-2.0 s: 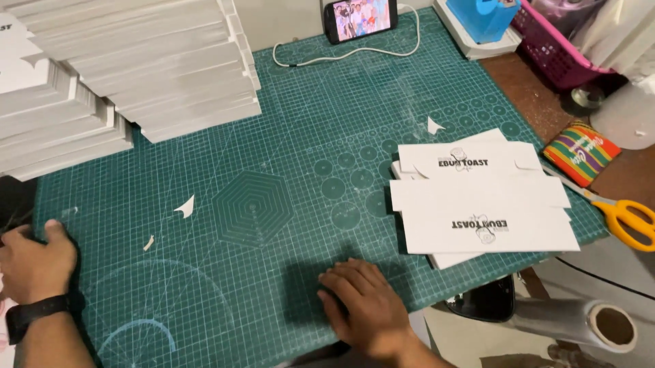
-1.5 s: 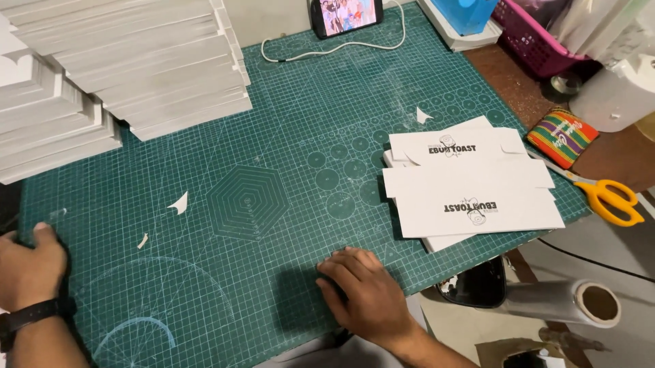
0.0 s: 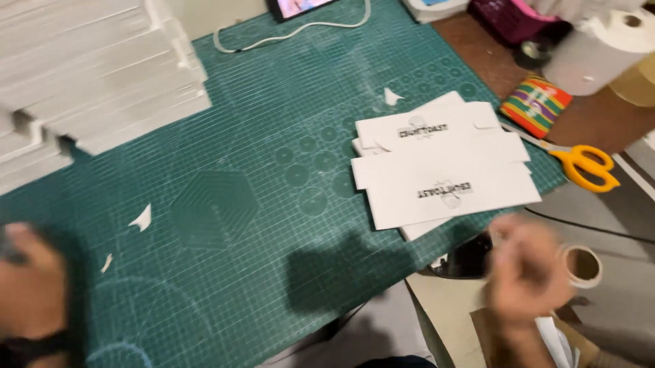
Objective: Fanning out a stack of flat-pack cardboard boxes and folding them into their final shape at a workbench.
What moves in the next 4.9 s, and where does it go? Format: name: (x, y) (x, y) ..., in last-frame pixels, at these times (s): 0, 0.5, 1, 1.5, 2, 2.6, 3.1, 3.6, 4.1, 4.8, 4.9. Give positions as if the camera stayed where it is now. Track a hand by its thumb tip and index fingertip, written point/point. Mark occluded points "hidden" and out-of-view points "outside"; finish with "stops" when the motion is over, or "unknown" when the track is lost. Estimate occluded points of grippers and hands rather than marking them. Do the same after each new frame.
stack of white printed flat-pack boxes: (442, 165) (442, 164) (435, 158) (432, 156) (431, 156) (434, 157) (436, 157) (439, 155) (439, 156) (440, 150) (441, 149)
left hand: (51, 224)/(38, 210) (368, 194)/(349, 177) (394, 212)/(370, 190) (435, 238)/(414, 253) (425, 233)/(434, 213) (377, 213)/(351, 208) (395, 202)/(360, 214) (389, 202)/(398, 195) (386, 203)/(391, 177) (380, 202)/(386, 182) (371, 201)/(368, 185)
right hand: (499, 244)/(505, 234) (518, 213)/(531, 160) (524, 182)/(518, 129) (499, 155)/(503, 132) (495, 147)/(505, 129) (489, 120)/(501, 111) (468, 113)/(487, 101) (467, 99)/(473, 129) (465, 105)/(487, 115) (476, 102)/(486, 88) (486, 103)/(503, 67)

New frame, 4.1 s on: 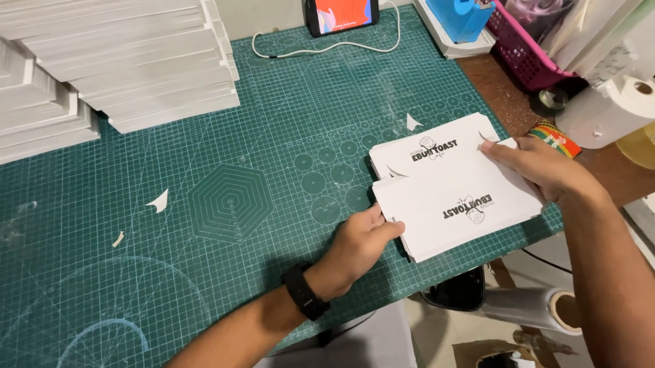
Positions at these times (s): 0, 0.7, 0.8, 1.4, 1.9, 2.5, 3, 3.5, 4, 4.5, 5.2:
stack of white printed flat-pack boxes: (452, 186) (454, 181) (455, 181) (489, 197) (452, 205) (443, 199) (439, 199) (443, 200) (449, 204) (447, 205) outside
left hand: (401, 223)/(407, 200) (396, 222)/(401, 204) (387, 220)/(384, 204) (359, 238)/(351, 188) (357, 239)/(331, 188) (351, 235)/(322, 191) (351, 236)/(324, 188) (350, 228)/(338, 191) (379, 180)/(377, 178) (370, 173)/(371, 184) outside
right hand: (483, 143)/(502, 155) (495, 142)/(506, 130) (505, 144)/(525, 115) (550, 224)/(587, 190) (491, 228)/(515, 195) (496, 223)/(499, 209) (493, 219)/(512, 223) (495, 219)/(518, 215) (499, 225)/(518, 186) (512, 184)/(496, 181) outside

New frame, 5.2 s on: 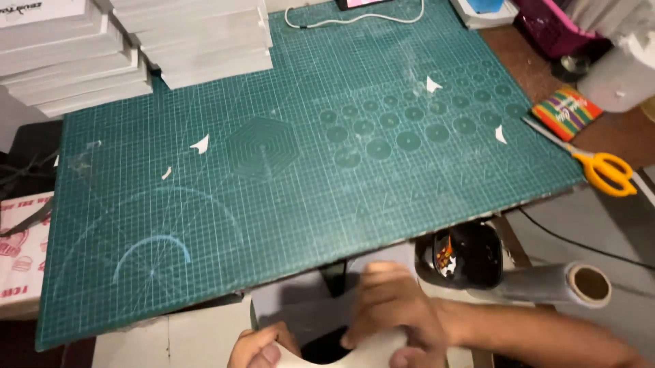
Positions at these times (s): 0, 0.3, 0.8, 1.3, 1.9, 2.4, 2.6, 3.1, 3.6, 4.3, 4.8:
stack of white printed flat-pack boxes: (333, 361) outside outside outside outside outside outside stops
left hand: (277, 349)/(282, 339) (250, 360)/(272, 349) (270, 347)/(274, 323) (281, 345)/outside (280, 346)/(281, 362) (274, 343)/(269, 364) (275, 349)/(273, 365) (276, 345)/(282, 318) (298, 359)/(292, 349) (285, 347)/(290, 336) (281, 360)/outside
right hand: (395, 356)/(347, 345) outside/(330, 354) (297, 346)/(322, 342) outside/(321, 354) outside/(329, 359) outside/(326, 355) outside/(324, 359) (318, 367)/(318, 348) outside/(326, 353) outside/(322, 349) outside/(325, 356)

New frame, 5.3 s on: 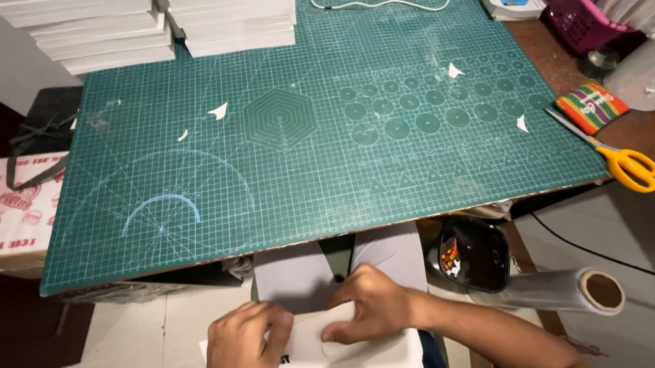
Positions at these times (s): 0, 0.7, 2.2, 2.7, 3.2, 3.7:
stack of white printed flat-pack boxes: (333, 347) (333, 348) (335, 355) (326, 356) outside outside
left hand: (287, 314)/(285, 321) (286, 314)/(287, 291) (298, 311)/(292, 322) (252, 328)/(275, 335) (247, 336)/(276, 334) (238, 346)/(273, 345)
right hand: (323, 337)/(328, 318) (321, 336)/(333, 321) (316, 340)/(313, 307) (362, 330)/(329, 297) (366, 353)/(336, 317) (362, 362)/(327, 329)

